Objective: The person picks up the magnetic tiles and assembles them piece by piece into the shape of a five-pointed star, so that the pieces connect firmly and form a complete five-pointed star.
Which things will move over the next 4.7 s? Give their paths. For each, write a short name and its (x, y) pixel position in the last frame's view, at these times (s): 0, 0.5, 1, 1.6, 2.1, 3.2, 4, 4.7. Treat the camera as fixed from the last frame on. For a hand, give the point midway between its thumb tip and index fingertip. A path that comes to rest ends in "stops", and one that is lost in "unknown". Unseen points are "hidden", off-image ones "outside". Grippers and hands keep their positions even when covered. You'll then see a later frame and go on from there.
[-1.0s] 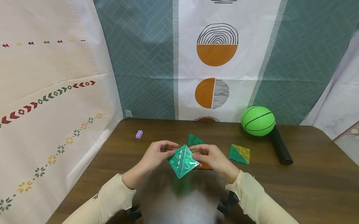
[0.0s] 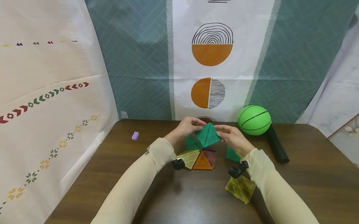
green magnetic tile piece: (208, 135) (211, 138) (211, 140) stops
green and yellow magnetic tile piece: (233, 154) (233, 154) (233, 154) (233, 154) (233, 154) (241, 153) stops
left hand: (203, 127) (207, 130) (208, 133) (208, 134) (209, 134) (232, 150) (235, 155) (230, 152)
right hand: (214, 130) (217, 134) (217, 136) (215, 139) (214, 141) (238, 143) (243, 152) (244, 151)

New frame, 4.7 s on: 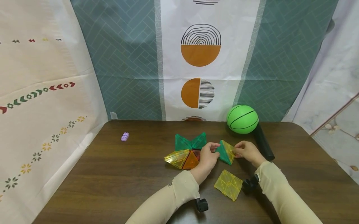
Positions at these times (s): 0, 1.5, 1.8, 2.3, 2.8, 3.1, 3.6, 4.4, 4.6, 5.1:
green and yellow magnetic tile piece: (226, 152) (213, 156) (211, 160) (209, 159) (208, 159) (208, 158) (209, 157) stops
left hand: (219, 150) (205, 159) (203, 164) (203, 164) (204, 163) (205, 161) (204, 158) (213, 170) (217, 175) (223, 189)
right hand: (232, 150) (219, 148) (216, 150) (211, 151) (207, 150) (206, 149) (205, 149) (215, 146) (218, 150) (226, 168)

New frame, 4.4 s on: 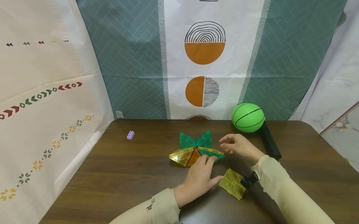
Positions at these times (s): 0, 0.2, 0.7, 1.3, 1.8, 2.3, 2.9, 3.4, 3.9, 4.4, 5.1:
yellow magnetic tile piece: (233, 184) (233, 184) (234, 183) (235, 184) (233, 185) (231, 185) (226, 176) (216, 169) (202, 165) (198, 163) (197, 163)
left hand: (218, 169) (221, 174) (228, 187) (232, 188) (232, 189) (232, 188) (224, 181) (214, 174) (202, 168) (198, 164) (198, 162)
right hand: (219, 145) (222, 148) (230, 166) (237, 179) (235, 181) (234, 181) (230, 168) (221, 162) (208, 160) (205, 159) (204, 160)

